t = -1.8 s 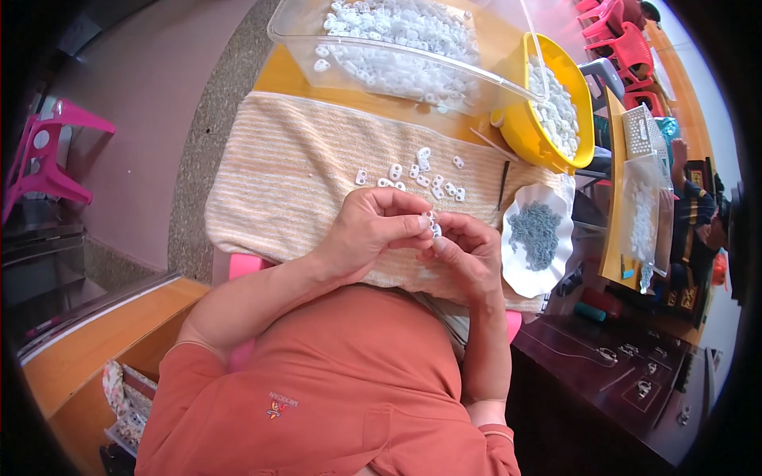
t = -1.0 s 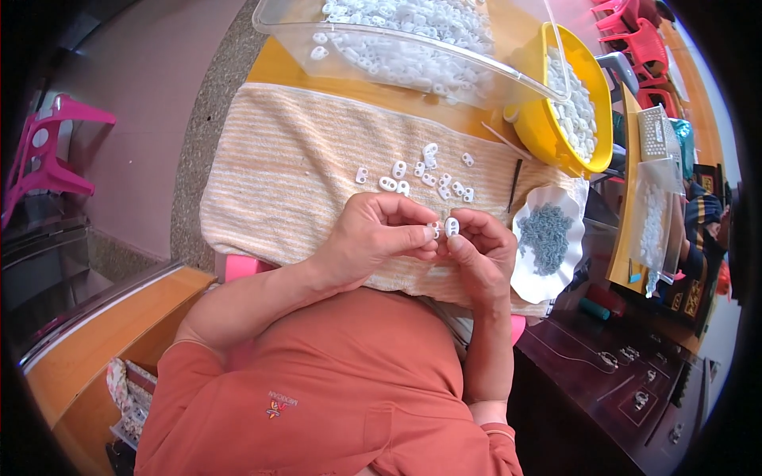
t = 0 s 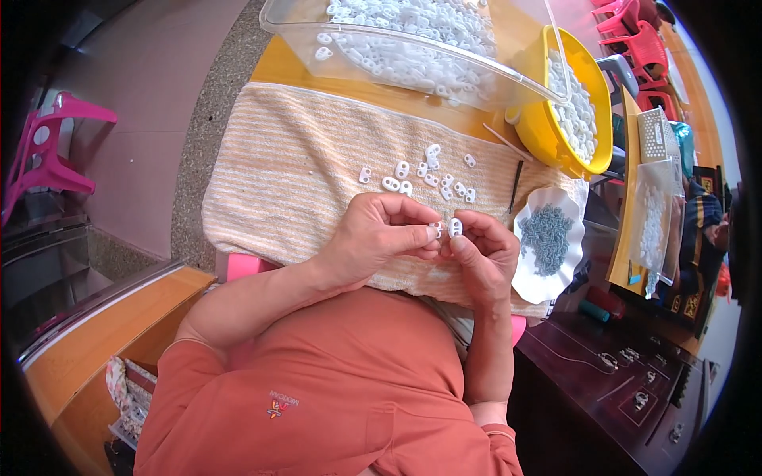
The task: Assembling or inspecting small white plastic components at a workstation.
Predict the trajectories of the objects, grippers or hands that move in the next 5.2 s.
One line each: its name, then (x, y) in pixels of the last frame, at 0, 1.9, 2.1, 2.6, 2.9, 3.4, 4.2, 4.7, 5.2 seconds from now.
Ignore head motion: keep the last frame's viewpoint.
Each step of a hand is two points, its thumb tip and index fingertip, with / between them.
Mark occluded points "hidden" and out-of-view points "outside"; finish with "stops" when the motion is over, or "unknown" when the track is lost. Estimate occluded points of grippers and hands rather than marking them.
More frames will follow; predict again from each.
white oval cord-lock housing: (456, 227) (452, 229) (451, 230) (447, 233) (447, 235) (449, 237) (450, 251) (452, 250) (597, 156)
right hand: (455, 238)/(456, 214) (450, 243)/(455, 216) (448, 243)/(452, 216) (447, 246)/(448, 218) (448, 247)/(449, 219) (452, 248)/(452, 220) (445, 265)/(449, 233) (443, 263)/(449, 242) (593, 165)/(605, 152)

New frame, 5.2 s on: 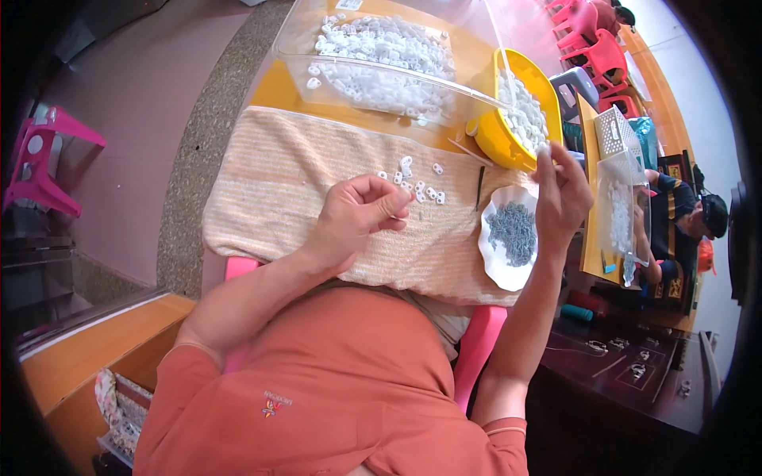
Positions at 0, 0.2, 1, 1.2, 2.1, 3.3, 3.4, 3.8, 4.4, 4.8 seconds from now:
small white cord-lock plunger: (420, 196) (420, 196) (420, 196) (420, 196) hidden hidden (426, 212) (435, 221) stops
tiny metal spring: (420, 215) (420, 215) hidden hidden hidden (455, 215) (453, 215) (440, 219) hidden hidden
left hand: (400, 196)/(401, 199) (385, 178)/(385, 179) (389, 180)/(386, 176) (391, 196)/(389, 191) (412, 203)/(414, 193) (423, 217)/(424, 213) (422, 216)/(423, 212) (425, 223)/(430, 219) stops
right hand: (542, 156)/(551, 144) (510, 165)/(514, 151) (425, 223)/(426, 219) (426, 223)/(430, 221) (430, 236)/(428, 229) (451, 218)/(452, 214) (450, 220)/(449, 214) (439, 224)/(439, 217) (436, 223)/(437, 218) (439, 227)/(437, 223)

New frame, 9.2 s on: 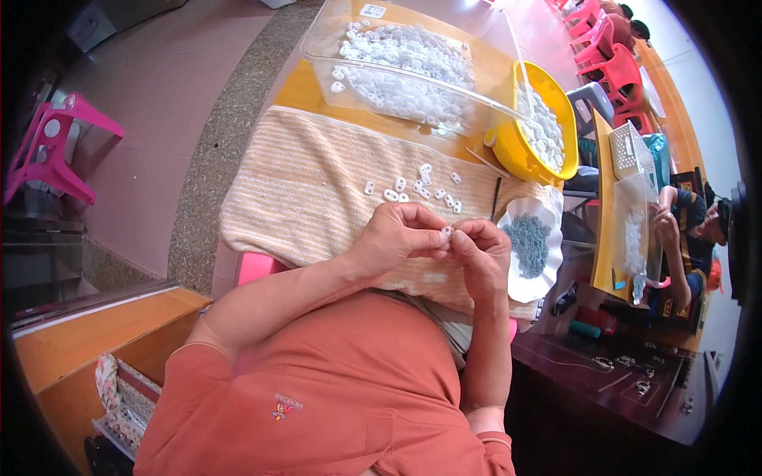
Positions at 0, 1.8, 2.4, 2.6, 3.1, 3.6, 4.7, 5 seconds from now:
white oval cord-lock housing: (400, 184) (430, 210) (438, 212) (446, 210) (447, 211) (445, 214) (443, 220) (444, 222)
small white cord-lock plunger: (448, 232) (421, 184) (425, 194) (427, 201) (431, 210) (431, 213) (434, 220) (436, 222)
left hand: (442, 238)/(446, 229) (413, 187)/(416, 179) (417, 197)/(420, 192) (420, 203)/(424, 197) (427, 212)/(428, 206) (428, 214)/(431, 209) (431, 221)/(433, 216) (432, 222)/(433, 219)
right hand: (456, 233)/(455, 232) (426, 218)/(424, 197) (434, 222)/(437, 203) (440, 222)/(445, 199) (440, 224)/(445, 200) (439, 228)/(443, 204) (437, 237)/(440, 214) (439, 242)/(442, 216)

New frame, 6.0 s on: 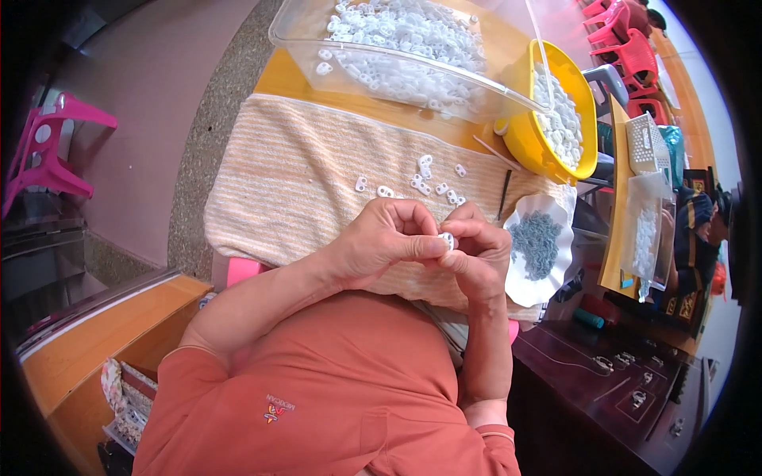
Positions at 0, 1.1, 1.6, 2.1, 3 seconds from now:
white oval cord-lock housing: (446, 242) (490, 213) hidden hidden hidden
left hand: (441, 243)/(434, 242) (439, 220)/(441, 224) (413, 180)/(413, 184) (378, 141)/(379, 136) (416, 188)/(417, 181)
right hand: (438, 259)/(443, 224) (482, 222)/(489, 206) (576, 154)/(589, 137) (428, 205)/(427, 197) (430, 200)/(433, 191)

